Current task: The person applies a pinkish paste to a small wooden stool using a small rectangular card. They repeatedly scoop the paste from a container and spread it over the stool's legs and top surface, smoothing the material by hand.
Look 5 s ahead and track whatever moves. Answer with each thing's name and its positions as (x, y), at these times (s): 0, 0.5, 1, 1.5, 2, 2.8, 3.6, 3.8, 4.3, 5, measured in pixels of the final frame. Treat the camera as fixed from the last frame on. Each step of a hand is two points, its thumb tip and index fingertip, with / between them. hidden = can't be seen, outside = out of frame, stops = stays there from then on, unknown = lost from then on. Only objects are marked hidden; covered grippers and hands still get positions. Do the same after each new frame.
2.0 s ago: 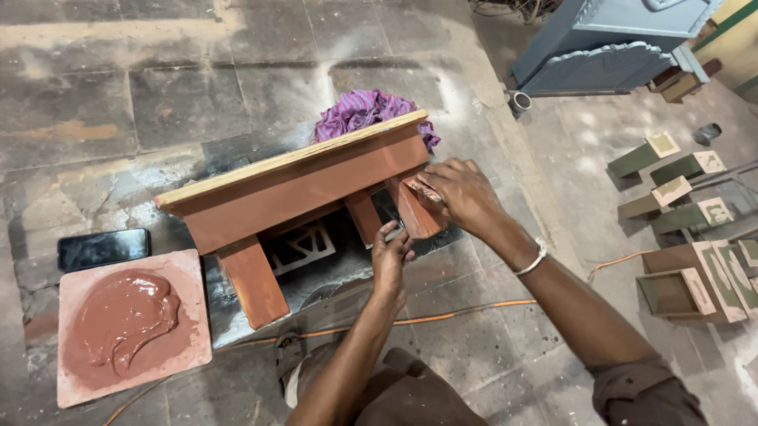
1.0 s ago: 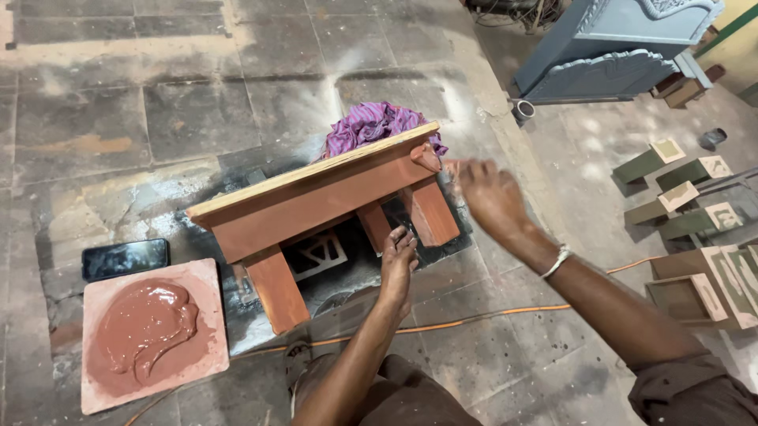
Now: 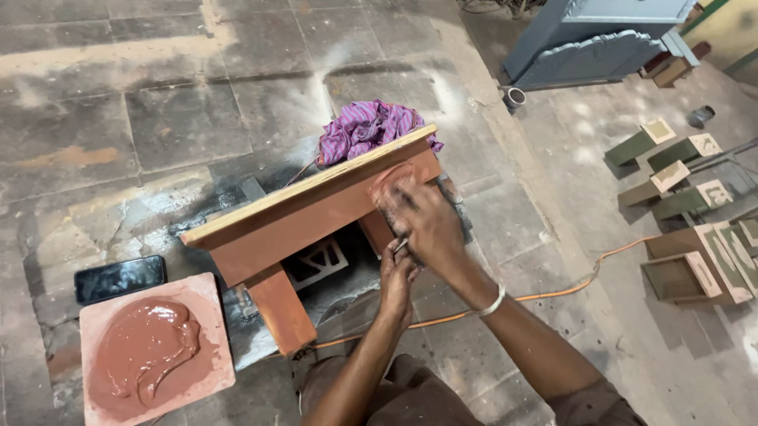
small rectangular paste-covered scraper card: (392, 193) (408, 153) (335, 207) (334, 190) (218, 308) (265, 224) (308, 270) (348, 270) (371, 220) (367, 235)
left hand: (411, 259)/(405, 237) (385, 274)/(387, 257) (380, 298)/(386, 278) (325, 367)/(342, 344) (304, 412)/(320, 411) (222, 393)/(238, 389) (293, 307)/(306, 297) (322, 286)/(335, 261) (350, 235)/(362, 217) (347, 250)/(358, 225)
right hand: (400, 218)/(388, 193) (407, 159)/(411, 152) (345, 215)/(323, 181) (335, 195)/(337, 190) (225, 310)/(222, 283) (263, 234)/(266, 216) (353, 294)/(362, 257) (373, 285)/(384, 234) (449, 160)/(442, 137) (434, 148)/(440, 121)

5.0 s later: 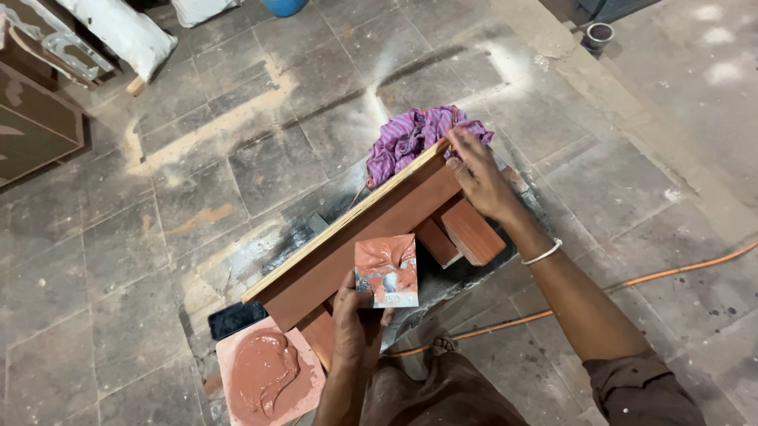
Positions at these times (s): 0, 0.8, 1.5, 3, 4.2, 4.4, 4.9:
small rectangular paste-covered scraper card: (386, 271) (366, 279) (353, 283) (389, 304) (328, 317) (309, 319) (280, 332)
left hand: (366, 291)/(378, 261) (348, 303)/(357, 267) (335, 305)/(344, 275) (358, 311)/(385, 270) (301, 331)/(318, 291) (281, 332)/(304, 293) (247, 340)/(280, 297)
right hand: (448, 161)/(452, 126) (423, 198)/(428, 152) (431, 169)/(445, 123) (455, 270)/(396, 267) (360, 245)/(373, 179) (378, 225)/(387, 169) (347, 235)/(372, 180)

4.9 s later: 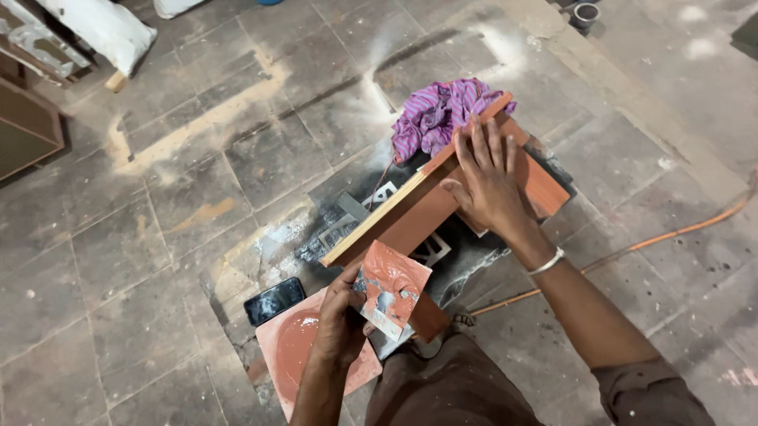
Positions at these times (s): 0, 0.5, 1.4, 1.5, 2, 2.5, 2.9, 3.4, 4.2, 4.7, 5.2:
small rectangular paste-covered scraper card: (391, 289) (362, 303) (387, 272) (387, 271) (361, 295) (355, 305) (336, 316) (303, 311) (255, 338) (254, 346) (286, 369)
left hand: (361, 299)/(382, 256) (331, 309)/(357, 268) (359, 282)/(379, 252) (358, 283)/(376, 248) (333, 305)/(352, 267) (324, 315)/(343, 274) (306, 324)/(327, 285) (274, 327)/(292, 283) (230, 354)/(250, 314) (229, 363)/(245, 327) (254, 378)/(273, 337)
right hand: (440, 189)/(457, 133) (431, 188)/(435, 148) (469, 277)/(435, 256) (466, 230)/(452, 190) (455, 191)/(460, 149) (429, 214)/(436, 162) (445, 196)/(463, 146) (360, 256)/(366, 201) (302, 329)/(292, 263) (319, 287)/(317, 231) (302, 336)/(256, 321)

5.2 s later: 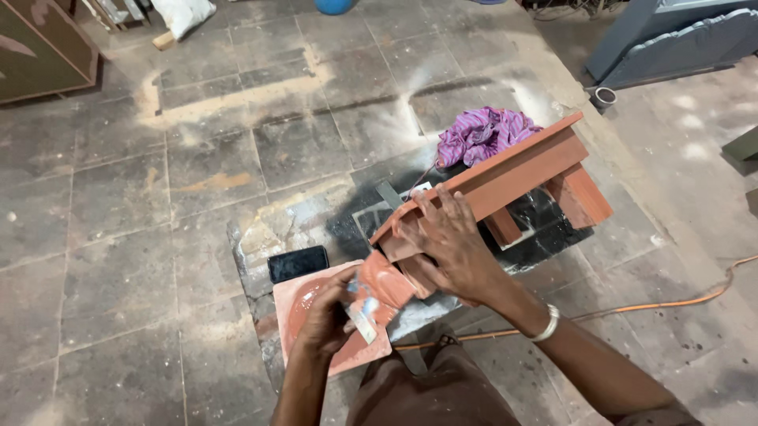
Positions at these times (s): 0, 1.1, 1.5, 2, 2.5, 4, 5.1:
small rectangular paste-covered scraper card: (379, 296) (495, 291) (483, 290) (455, 289) (517, 259) (524, 223) (558, 246)
left hand: (350, 296)/(368, 265) (466, 278)/(486, 253) (452, 289)/(472, 256) (431, 288)/(446, 257) (488, 256)/(504, 230) (506, 226)/(513, 197) (531, 233)/(556, 219)
right hand: (414, 260)/(396, 225) (596, 272)/(509, 222) (589, 252)/(514, 254) (473, 240)/(442, 200) (598, 181)/(589, 134) (559, 188)/(558, 144) (611, 239)/(600, 208)

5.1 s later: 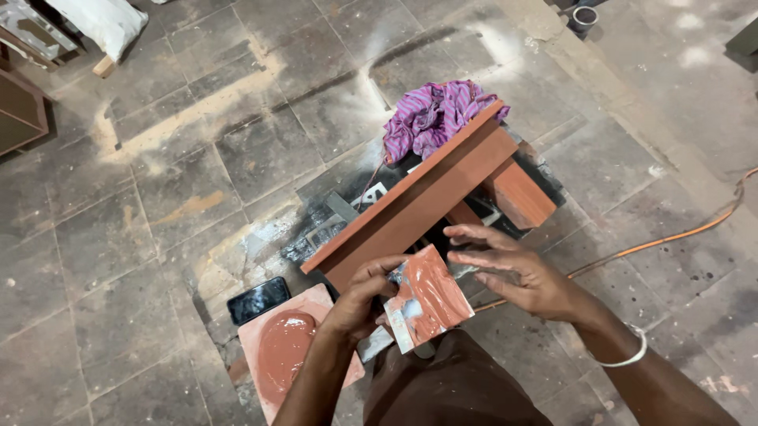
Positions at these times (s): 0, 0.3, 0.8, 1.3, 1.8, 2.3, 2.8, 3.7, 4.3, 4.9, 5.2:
small rectangular paste-covered scraper card: (426, 298) (450, 268) (442, 260) (400, 289) (367, 319) (399, 368) (401, 383) (290, 375) (255, 392) (254, 412) outside
left hand: (393, 290)/(425, 262) (420, 266)/(441, 246) (411, 269)/(428, 231) (368, 293)/(392, 258) (334, 325)/(360, 286) (362, 353)/(395, 320) (366, 374)/(406, 346) (254, 379)/(289, 340) (223, 393)/(257, 357) (221, 406)/(259, 375) (255, 419)/(299, 395)
right hand: (479, 283)/(451, 259) (516, 277)/(477, 258) (502, 153)/(502, 128) (483, 178)/(485, 145) (478, 176)/(481, 148) (457, 367)/(398, 343) (470, 396)/(438, 364) (416, 220)/(412, 194) (450, 170)/(446, 151) (300, 364)/(264, 338) outside

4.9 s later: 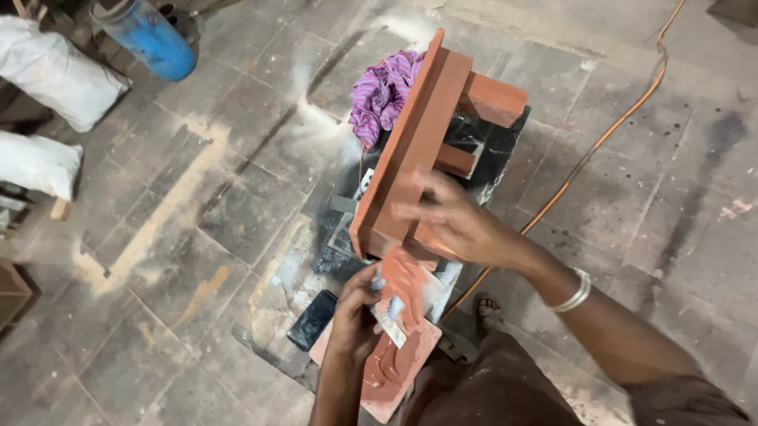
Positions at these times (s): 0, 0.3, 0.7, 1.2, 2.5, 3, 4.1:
small rectangular paste-covered scraper card: (404, 293) (446, 298) (452, 294) (392, 262) (337, 333) (332, 340) (403, 360)
left hand: (373, 299)/(394, 264) (412, 290)/(442, 256) (419, 286)/(443, 259) (363, 277)/(376, 242) (309, 347)/(329, 308) (307, 354)/(322, 317) (371, 351)/(394, 316)
right hand: (433, 228)/(398, 210) (514, 281)/(468, 264) (506, 268)/(465, 254) (448, 165)/(426, 147) (414, 191)/(401, 171) (381, 254)/(373, 226) (429, 385)/(387, 349)

